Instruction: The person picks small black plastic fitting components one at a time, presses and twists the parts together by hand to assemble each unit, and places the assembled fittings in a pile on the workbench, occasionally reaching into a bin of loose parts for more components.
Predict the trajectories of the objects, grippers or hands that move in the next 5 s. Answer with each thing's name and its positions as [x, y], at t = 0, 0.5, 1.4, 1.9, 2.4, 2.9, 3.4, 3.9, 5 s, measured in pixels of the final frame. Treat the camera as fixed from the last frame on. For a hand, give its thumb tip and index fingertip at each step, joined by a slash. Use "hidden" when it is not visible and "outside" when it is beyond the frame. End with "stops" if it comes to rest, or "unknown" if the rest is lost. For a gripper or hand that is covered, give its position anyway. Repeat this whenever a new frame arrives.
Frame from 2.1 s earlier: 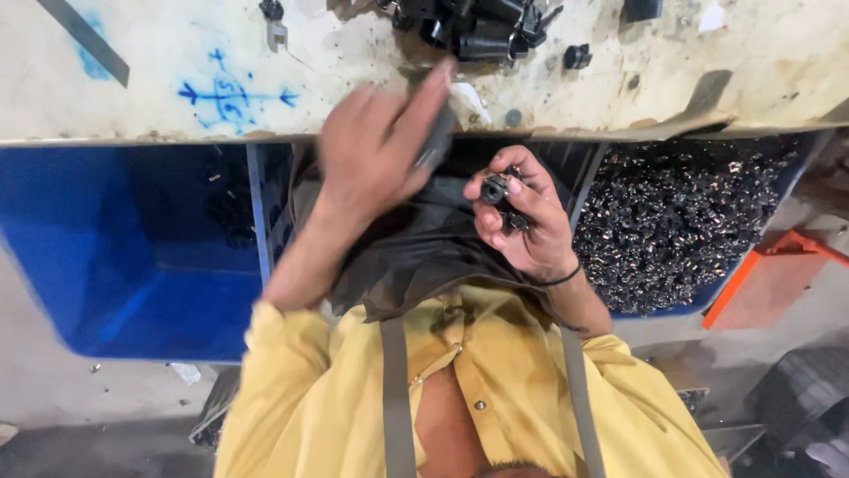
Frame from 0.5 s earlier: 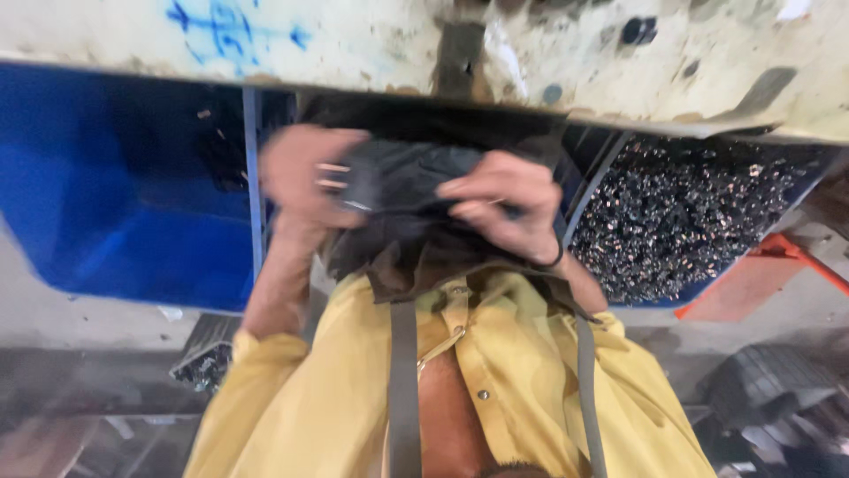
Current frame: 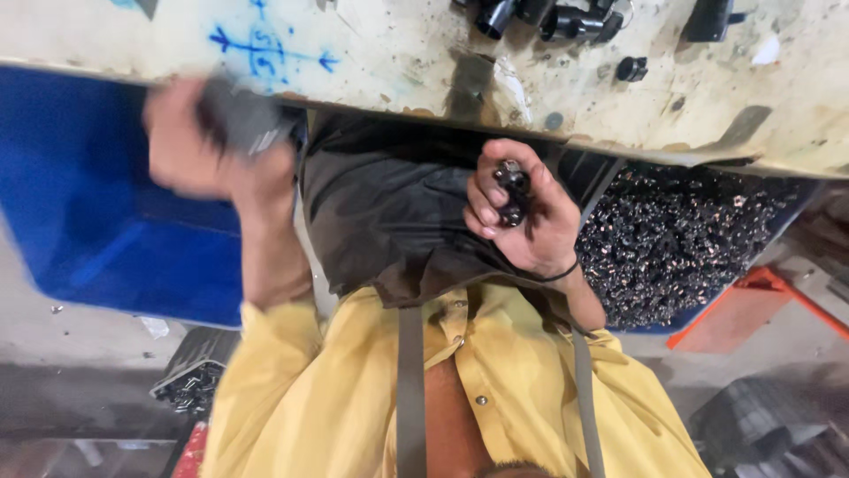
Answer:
handful of small black inserts: [511, 190] [523, 201] [539, 199] [548, 198] [543, 203] [525, 213] [520, 218] [525, 196] [512, 195]
black lock barrel with keys: hidden hidden hidden hidden [433, 13] [283, 30] hidden hidden hidden
black lock barrel with keys: hidden hidden hidden hidden hidden hidden hidden outside [391, 194]
right hand: [545, 181]/[502, 171] [550, 198]/[534, 183] [453, 236]/[455, 217] [577, 170]/[541, 163] [571, 201]/[537, 189] [542, 203]/[525, 189] [546, 212]/[530, 200] [549, 197]/[536, 183] [453, 217]/[450, 194]

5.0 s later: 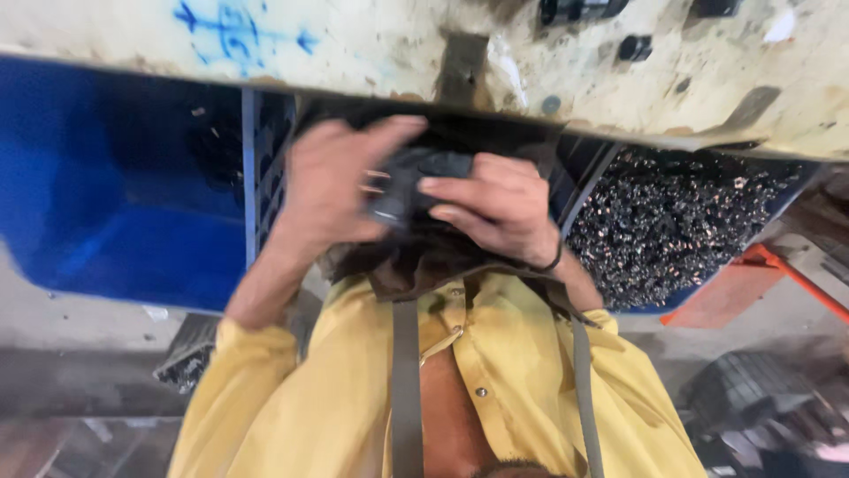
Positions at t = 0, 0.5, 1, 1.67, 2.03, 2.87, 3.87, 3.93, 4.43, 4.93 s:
handful of small black inserts: [507, 182] [500, 181] [511, 188] [478, 194] [497, 184] [532, 164] hidden hidden [509, 170] [519, 179]
black lock barrel with keys: hidden hidden hidden [467, 199] [325, 162] hidden hidden hidden hidden hidden
black lock barrel with keys: hidden hidden hidden hidden hidden hidden [431, 207] [375, 183] hidden hidden
right hand: [445, 207]/[441, 183] [531, 163]/[477, 154] [539, 182]/[525, 172] [480, 207]/[488, 195] [500, 163]/[496, 138] [551, 170]/[535, 128] [456, 223]/[453, 201] [468, 222]/[461, 195] [544, 174]/[505, 162] [542, 186]/[532, 168]

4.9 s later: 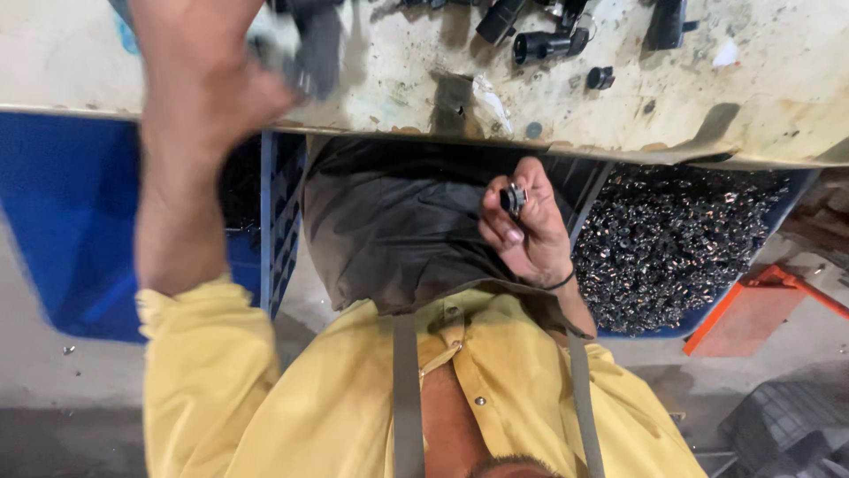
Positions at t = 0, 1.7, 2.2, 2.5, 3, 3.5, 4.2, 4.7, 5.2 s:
handful of small black inserts: [513, 199] [507, 184] [537, 172] [521, 191] [534, 204] hidden hidden hidden hidden
black lock barrel with keys: hidden hidden hidden [420, 186] [427, 188] [434, 189] [317, 137] [362, 203] [431, 303]
right hand: [534, 204]/[524, 189] [533, 189]/[498, 170] [553, 190]/[543, 150] [545, 195]/[541, 159] [568, 203]/[573, 187] [566, 90]/[573, 79] [545, 119]/[578, 83] [643, 207]/[685, 228] [682, 217]/[687, 214]

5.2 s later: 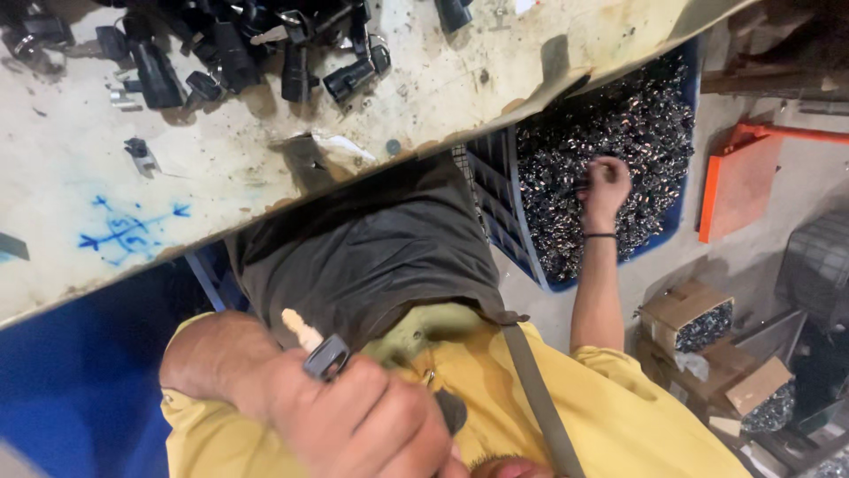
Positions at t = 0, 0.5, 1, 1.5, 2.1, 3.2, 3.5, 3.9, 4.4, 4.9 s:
handful of small black inserts: hidden [604, 172] [409, 206] [401, 223] hidden [419, 217] [407, 207] [393, 238] hidden hidden
black lock barrel with keys: [332, 365] [347, 300] [355, 262] [377, 255] hidden hidden hidden hidden hidden hidden
black lock barrel with keys: hidden hidden hidden hidden hidden hidden [256, 263] [358, 241] [372, 271] [314, 283]
left hand: [459, 437]/[424, 405] [430, 287]/[435, 266] [375, 256]/[356, 233] [390, 251]/[375, 231] [399, 288]/[386, 193] [156, 162]/[116, 156] [301, 248]/[274, 235] [388, 260]/[357, 199] [388, 284]/[368, 195] [325, 281]/[291, 223]
right hand: [598, 140]/[601, 136] [620, 137]/[610, 141] [421, 180]/[386, 186] [418, 212]/[409, 202] [395, 264]/[385, 255] [432, 185]/[398, 195] [423, 177]/[386, 176] [413, 240]/[397, 222] [385, 264]/[378, 258] [373, 262]/[350, 260]

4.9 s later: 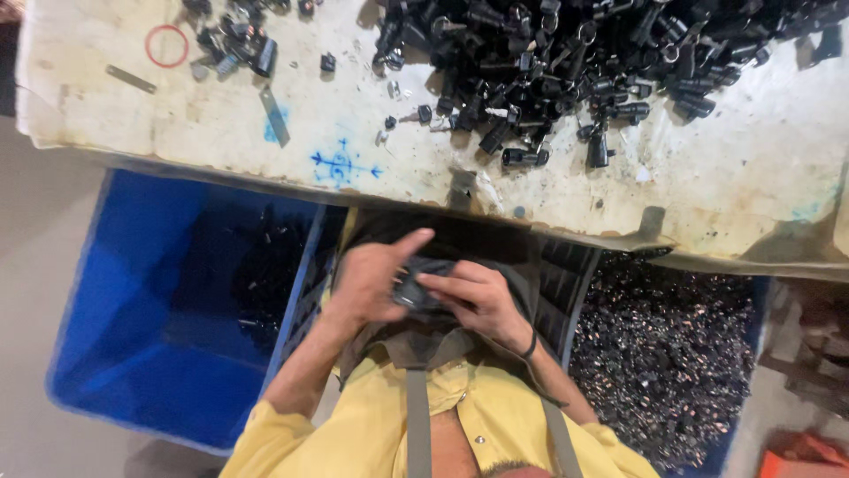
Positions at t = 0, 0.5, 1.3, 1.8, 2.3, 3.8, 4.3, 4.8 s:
handful of small black inserts: hidden hidden hidden hidden hidden hidden [570, 255] [533, 221]
black lock barrel with keys: hidden hidden hidden hidden hidden hidden [411, 48] [456, 234]
left hand: [404, 287]/[421, 224] [245, 184]/[233, 196] [329, 306]/[329, 289] [332, 302]/[331, 290] [329, 297]/[328, 288] [344, 259]/[341, 238] [420, 83]/[417, 22] [487, 244]/[476, 223]
right hand: [448, 294]/[436, 278] [599, 277]/[589, 273] unknown

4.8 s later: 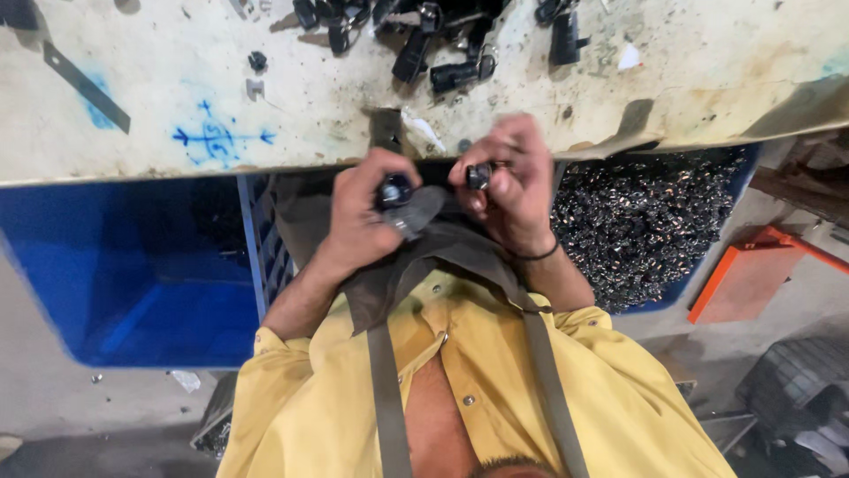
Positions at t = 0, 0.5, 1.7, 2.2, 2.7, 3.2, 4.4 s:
handful of small black inserts: [478, 177] hidden [534, 167] [458, 206] [438, 230] hidden hidden
black lock barrel with keys: [391, 191] [433, 212] hidden hidden hidden hidden hidden
black lock barrel with keys: hidden hidden hidden [422, 206] [424, 237] hidden hidden
left hand: [430, 198]/[413, 171] [458, 224]/[466, 137] unknown
right hand: [502, 181]/[496, 144] [448, 217]/[447, 202] [552, 169]/[532, 136] [461, 210]/[470, 201] [436, 238]/[441, 227] [431, 236]/[426, 222] [538, 63]/[519, 19]

